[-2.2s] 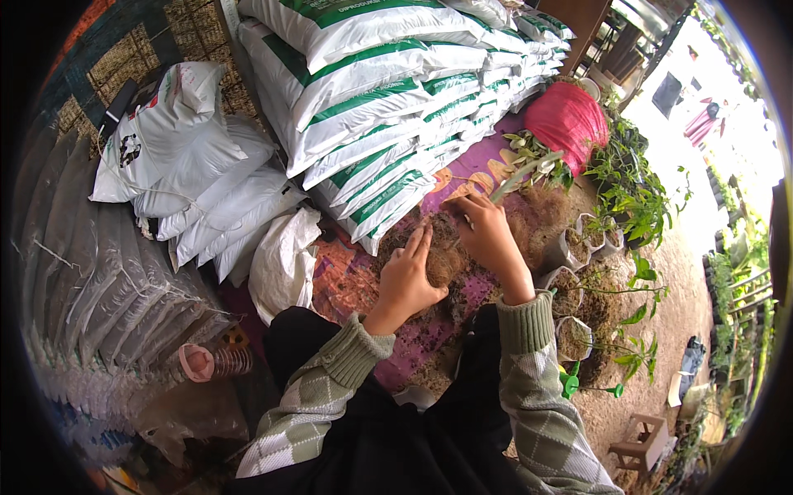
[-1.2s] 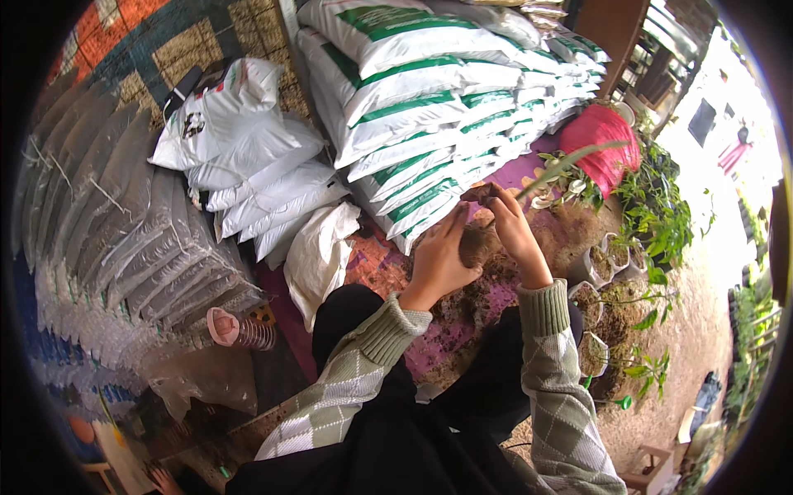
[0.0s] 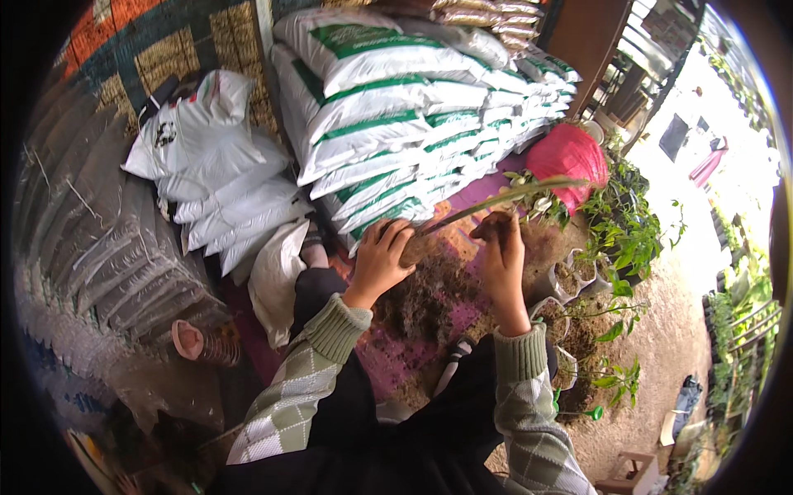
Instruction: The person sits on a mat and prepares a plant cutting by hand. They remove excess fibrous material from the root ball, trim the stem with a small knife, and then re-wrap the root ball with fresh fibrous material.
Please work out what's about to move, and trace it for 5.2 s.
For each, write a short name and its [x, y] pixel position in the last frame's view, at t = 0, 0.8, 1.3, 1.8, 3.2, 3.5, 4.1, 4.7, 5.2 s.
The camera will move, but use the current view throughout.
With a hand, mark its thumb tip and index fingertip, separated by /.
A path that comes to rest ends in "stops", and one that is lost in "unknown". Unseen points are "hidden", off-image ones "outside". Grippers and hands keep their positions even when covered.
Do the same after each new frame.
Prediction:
snake plant cutting with fiber-wrapped root ball: [410, 247] [391, 256] [404, 256] [405, 256] [432, 283] [433, 296] [405, 263] [408, 245] [407, 264]
left hand: [411, 264]/[411, 233] [372, 254]/[379, 221] [405, 269]/[398, 220] [411, 268]/[398, 224] [427, 309]/[446, 280] [424, 318]/[451, 297] [419, 270]/[416, 249] [415, 257]/[401, 230] [396, 257]/[399, 233]
right hand: [490, 225]/[487, 219] [463, 210]/[460, 199] [445, 211]/[440, 208] [470, 205]/[463, 211] [460, 232]/[463, 222] [439, 240]/[440, 237] [391, 263]/[386, 243] [427, 286]/[415, 270] [462, 256]/[457, 246]

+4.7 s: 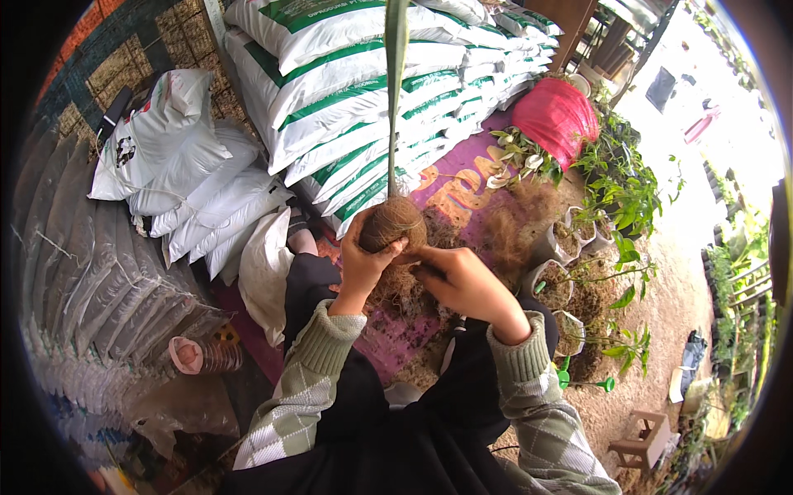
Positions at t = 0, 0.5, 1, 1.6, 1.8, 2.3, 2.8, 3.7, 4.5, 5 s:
snake plant cutting with fiber-wrapped root ball: [394, 228] [395, 247] [396, 249] [391, 242] [402, 230] [458, 250] [440, 289] [417, 280] stops
left hand: [404, 240]/[385, 211] [383, 243]/[383, 213] [370, 252]/[380, 214] [375, 241]/[353, 186] [397, 238]/[357, 190] [406, 251]/[401, 225] [386, 286]/[378, 260] [419, 258]/[410, 224] [439, 339]/[444, 283] [446, 309]/[430, 307]
right hand: [419, 275]/[404, 258] [456, 235]/[448, 224] [441, 231]/[444, 220] [432, 235]/[427, 207] [395, 259]/[412, 223] [453, 248]/[457, 239] [430, 286]/[453, 284] [432, 255]/[423, 251] [559, 290]/[491, 236] [565, 310]/[501, 252]

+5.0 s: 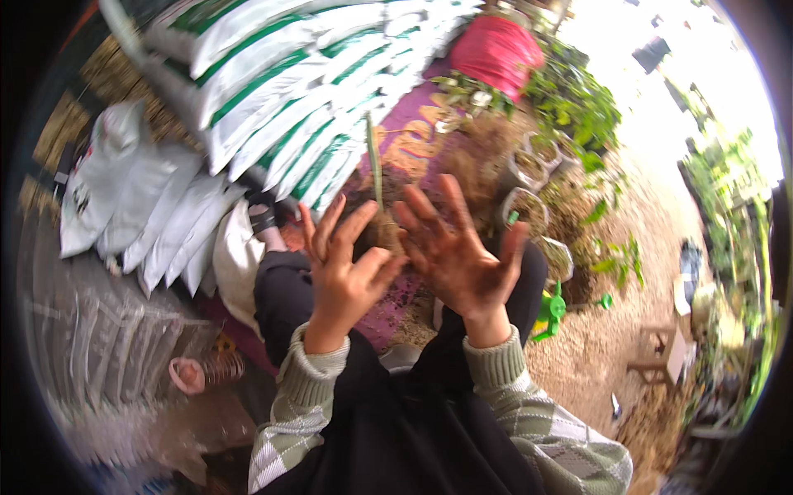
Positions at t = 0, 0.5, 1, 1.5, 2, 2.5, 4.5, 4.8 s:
small green thread spool: [512, 218] [512, 218] [512, 218] [514, 216] [499, 206] [436, 125] [336, 153] [321, 157]
left hand: [399, 252]/[383, 254] [437, 273]/[427, 245] [337, 218]/[351, 194] [359, 212]/[363, 183] [384, 200]/[384, 175] [431, 137]/[417, 128] [323, 168]/[321, 153] [318, 159]/[310, 157]
right hand: [524, 222]/[441, 179] [527, 224]/[488, 189] [486, 304]/[487, 302] [497, 229]/[505, 223] [493, 215]/[500, 213] [459, 143]/[459, 127] [356, 153]/[349, 146] [346, 154]/[339, 146]

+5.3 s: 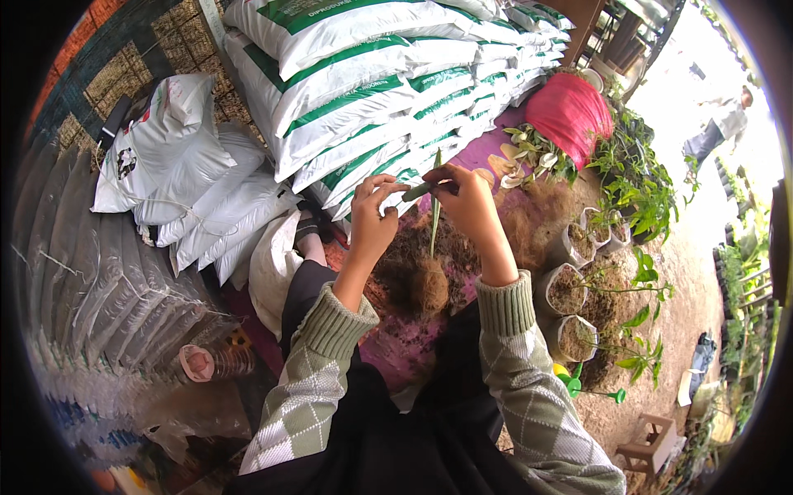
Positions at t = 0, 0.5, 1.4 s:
left hand: [400, 206]/[404, 188] [399, 196]/[392, 194] [408, 201]/[388, 169]
right hand: [436, 189]/[429, 177] [435, 192]/[427, 178] [432, 167]/[427, 163]

